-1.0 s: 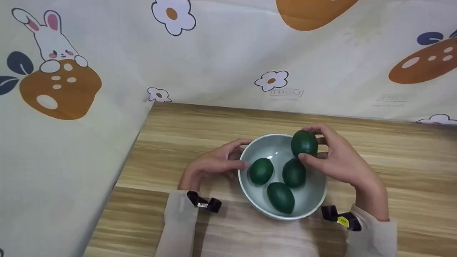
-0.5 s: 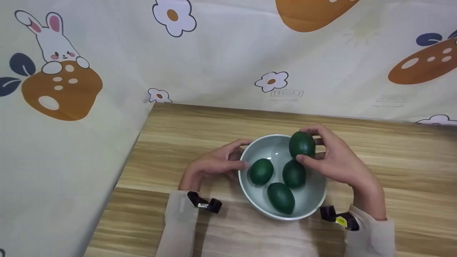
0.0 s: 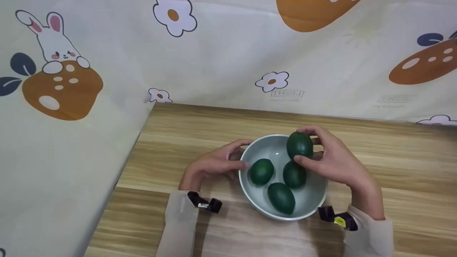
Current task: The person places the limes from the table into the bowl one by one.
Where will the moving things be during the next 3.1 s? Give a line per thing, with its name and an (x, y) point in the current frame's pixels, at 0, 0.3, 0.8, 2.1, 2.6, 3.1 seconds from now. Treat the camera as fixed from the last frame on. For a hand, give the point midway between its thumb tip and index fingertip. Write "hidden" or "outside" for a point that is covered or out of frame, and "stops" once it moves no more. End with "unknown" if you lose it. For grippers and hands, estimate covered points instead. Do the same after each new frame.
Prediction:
dark green lime: (300, 146) (298, 145) (295, 146) (289, 147) (280, 165) (280, 165)
right hand: (292, 147) (291, 147) (288, 148) (280, 149) (280, 146) (281, 145)

